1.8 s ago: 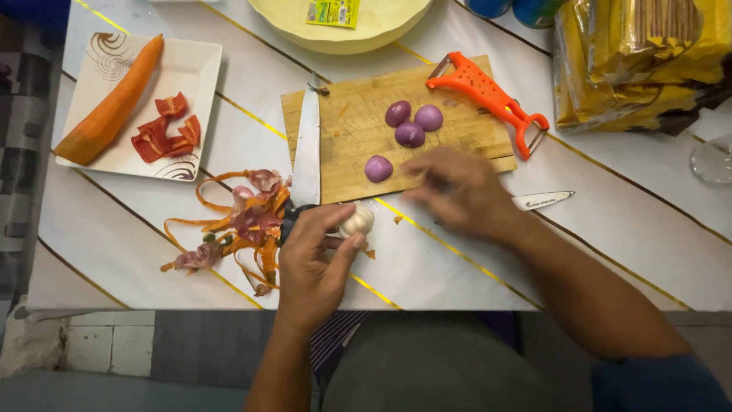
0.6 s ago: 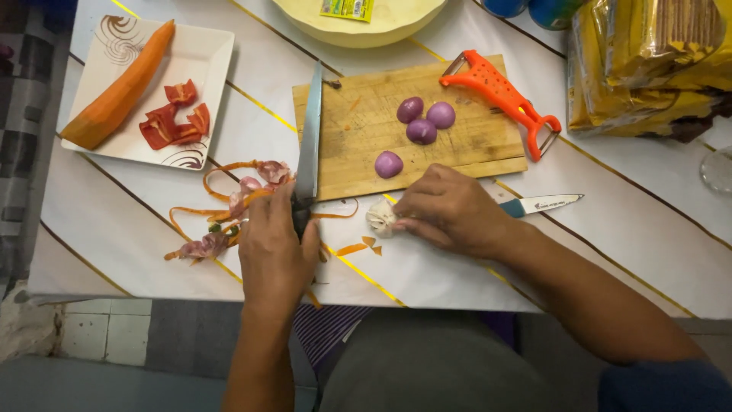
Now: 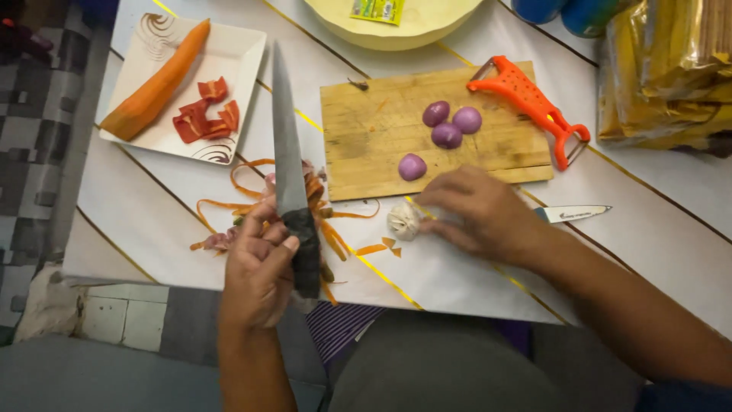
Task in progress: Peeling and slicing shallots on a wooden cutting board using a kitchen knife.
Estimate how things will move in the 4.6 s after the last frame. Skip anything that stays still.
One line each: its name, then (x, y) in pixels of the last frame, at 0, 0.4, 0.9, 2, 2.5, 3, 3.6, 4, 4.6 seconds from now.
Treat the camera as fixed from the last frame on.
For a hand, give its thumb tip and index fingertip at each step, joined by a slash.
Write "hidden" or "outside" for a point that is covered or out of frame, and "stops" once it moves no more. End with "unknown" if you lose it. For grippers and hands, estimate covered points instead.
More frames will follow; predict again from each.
large black-handled kitchen knife: (291, 183) (270, 195) (267, 203) (239, 220) (315, 200) (304, 199) (319, 191) (318, 190) (305, 192)
peeled purple shallot: (412, 167) (412, 167) (412, 167) (401, 168) (386, 165) (396, 146) (378, 153) (364, 166) (373, 150)
left hand: (296, 237)/(282, 194) (268, 249)/(247, 198) (261, 250)/(262, 208) (253, 258)/(253, 243) (318, 245)/(324, 223) (312, 229)/(314, 219) (323, 226)/(325, 217) (321, 227)/(323, 215) (308, 230)/(313, 215)
right hand: (419, 224)/(418, 202) (440, 188)/(437, 167) (391, 119)/(394, 117) (405, 184)/(401, 169) (387, 187)/(395, 153) (401, 150)/(397, 136) (385, 159)/(384, 141) (373, 173)/(366, 157) (368, 141)/(363, 138)

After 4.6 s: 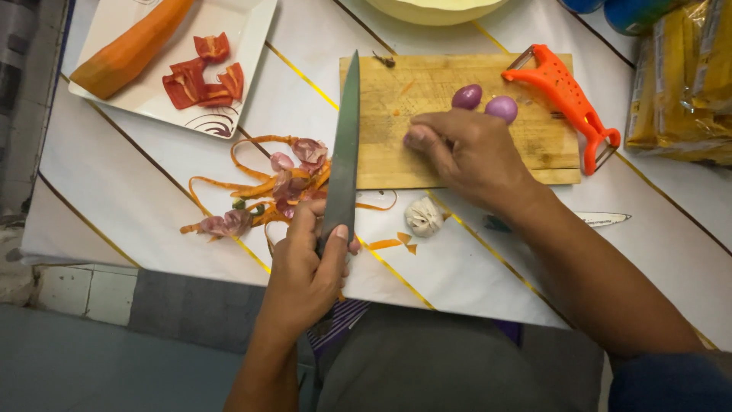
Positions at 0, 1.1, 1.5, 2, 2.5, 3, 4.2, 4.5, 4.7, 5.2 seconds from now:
large black-handled kitchen knife: (341, 187) (379, 192) (388, 196) (396, 196) (406, 201) (402, 202) (404, 198) (407, 196) (410, 191) (401, 191)
peeled purple shallot: (414, 141) (419, 152) (419, 153) (422, 152) (419, 154) (417, 155) (414, 153) (418, 154) stops
left hand: (338, 229)/(341, 211) (374, 224)/(375, 207) (379, 237)/(377, 236) (380, 244)/(383, 224) (387, 251)/(390, 231) (384, 248)/(388, 232) (398, 248)/(392, 235) (393, 250)/(395, 238) (396, 245)/(398, 233) (389, 242)/(390, 230)
right hand: (411, 130)/(404, 126) (418, 171)/(422, 152) (421, 166)/(426, 154) (424, 166)/(430, 149) (421, 165)/(428, 153) (420, 172)/(428, 153) (419, 164)/(423, 152) (421, 167)/(425, 151) (424, 167)/(425, 154) (419, 160)/(422, 143)

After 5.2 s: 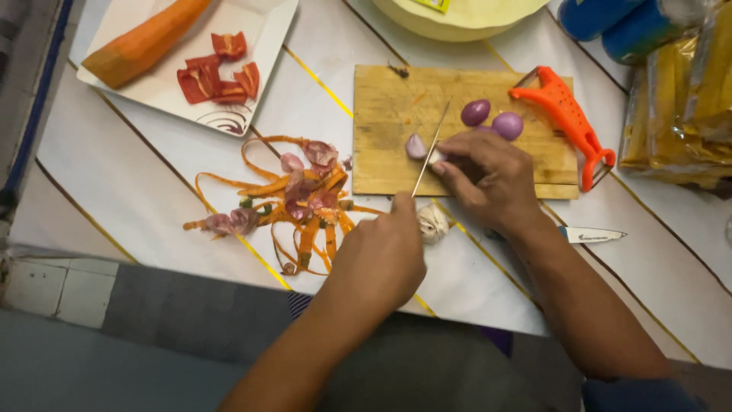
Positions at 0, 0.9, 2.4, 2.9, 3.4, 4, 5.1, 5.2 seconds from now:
large black-handled kitchen knife: (415, 190) (393, 187) (387, 193) (397, 197) (404, 198) (413, 197) stops
peeled purple shallot: (437, 156) (434, 156) (403, 132) stops
peeled purple shallot: (485, 132) (485, 132) (441, 144) (451, 141) (456, 149) (452, 148) (453, 138) (451, 137)
left hand: (402, 239)/(402, 228) (389, 224)/(381, 221) (381, 224)/(376, 222) (389, 227)/(385, 227) (397, 228)/(392, 230) (405, 226)/(402, 231) (404, 222)/(402, 222) (403, 220)/(401, 219)
right hand: (434, 161)/(438, 144) (444, 170)/(434, 163) (439, 160)/(436, 133) (469, 129)/(456, 121) (466, 167)/(465, 122) (463, 166)/(460, 130) (457, 147)/(455, 131) (456, 146)/(454, 131)

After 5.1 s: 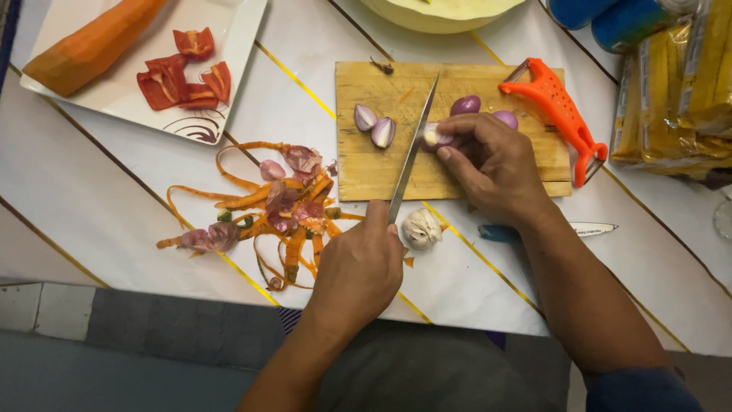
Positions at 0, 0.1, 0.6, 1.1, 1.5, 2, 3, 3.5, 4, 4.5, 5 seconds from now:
large black-handled kitchen knife: (397, 198) (395, 197) (393, 184) (464, 200) (465, 198) (460, 202) (447, 201) (443, 197) (340, 194) (334, 188) (349, 199)
peeled purple shallot: (437, 135) (435, 134) (436, 140) (460, 153) (463, 158) (458, 162) (448, 167) (454, 168) (459, 169) (459, 153) (449, 150)
left hand: (388, 229)/(386, 229) (387, 228)/(385, 225) (393, 213)/(391, 164) (444, 239)/(440, 184) (448, 234)/(448, 175) (445, 235)/(443, 180) (439, 231)/(434, 176) (435, 226)/(430, 173) (325, 205)/(335, 168) (324, 209)/(340, 177) (354, 220)/(364, 212)
right hand: (441, 148)/(439, 130) (441, 146)/(438, 130) (425, 162)/(440, 115) (459, 175)/(445, 122) (466, 176)/(455, 126) (458, 178)/(448, 133) (456, 198)/(445, 145) (462, 200)/(437, 160) (466, 191)/(450, 137) (459, 172)/(454, 128) (448, 164)/(449, 128)

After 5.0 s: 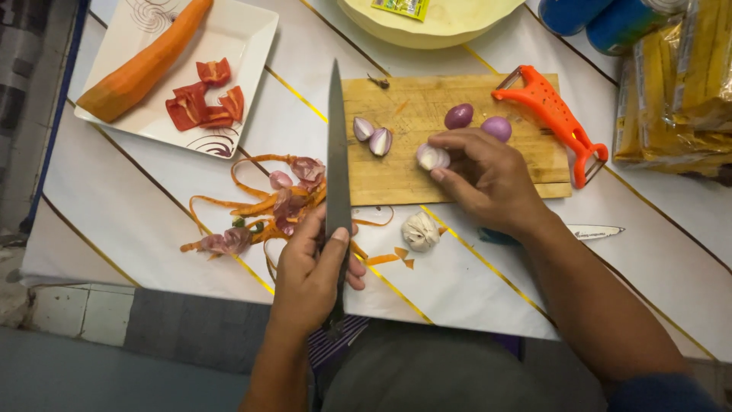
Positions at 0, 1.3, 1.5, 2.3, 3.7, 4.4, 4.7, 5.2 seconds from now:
large black-handled kitchen knife: (337, 204) (335, 192) (334, 195) (426, 214) (402, 209) (343, 197) (328, 199) (323, 198)
peeled purple shallot: (381, 141) (381, 141) (378, 147) (420, 177) (427, 199) (428, 170) (403, 166) (392, 136)
peeled purple shallot: (432, 157) hidden hidden (423, 134) stops
left hand: (341, 223)/(352, 216) (330, 227)/(329, 186) (334, 237)/(327, 190) (424, 256)/(404, 198) (410, 239)/(389, 186) (347, 224)/(336, 175) (321, 228)/(325, 195) (316, 227)/(318, 192)
right hand: (432, 170)/(431, 137) (398, 148)/(386, 115) (379, 152)/(374, 134) (415, 185)/(423, 163) (421, 197)/(419, 183) (424, 182)/(425, 142) (408, 167)/(395, 159) (396, 138)/(385, 129)

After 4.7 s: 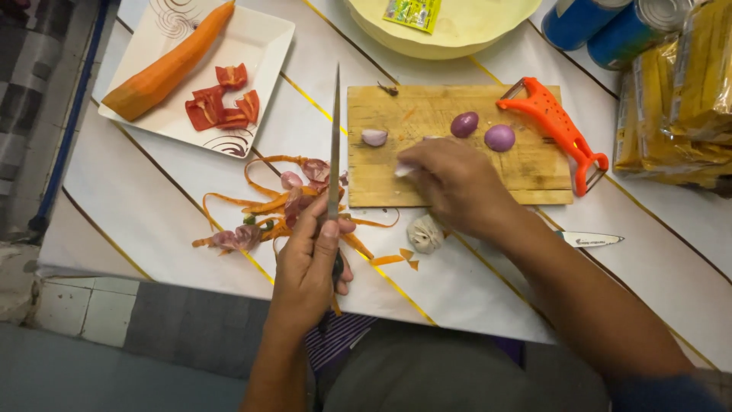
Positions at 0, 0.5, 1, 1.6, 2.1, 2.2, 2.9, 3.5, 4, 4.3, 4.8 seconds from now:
large black-handled kitchen knife: (334, 197) (329, 196) (327, 195) (376, 224) (400, 224) (400, 225) (398, 227) (394, 223) (393, 223) (393, 224) (385, 220)
peeled purple shallot: (406, 168) (396, 139) stops
purple shallot half: (374, 137) (374, 137) (367, 145) (392, 171) (409, 186) (408, 187) (405, 185) (401, 187) (399, 189) hidden hidden
left hand: (326, 224)/(331, 194) (321, 223)/(324, 190) (325, 232)/(323, 193) (372, 259)/(363, 208) (395, 260)/(387, 208) (396, 259)/(388, 207) (392, 260)/(385, 210) (392, 256)/(383, 206) (393, 256)/(383, 206) (391, 256)/(384, 207) (387, 248)/(379, 199)
right hand: (411, 170)/(399, 161) (400, 142)/(390, 133) (365, 148)/(365, 138) (392, 177)/(377, 170) (414, 184)/(400, 181) (412, 186)/(399, 182) (407, 186)/(400, 179) (406, 192)/(397, 182) (406, 191)/(394, 185) (403, 195)/(394, 188) (404, 200)/(390, 190)

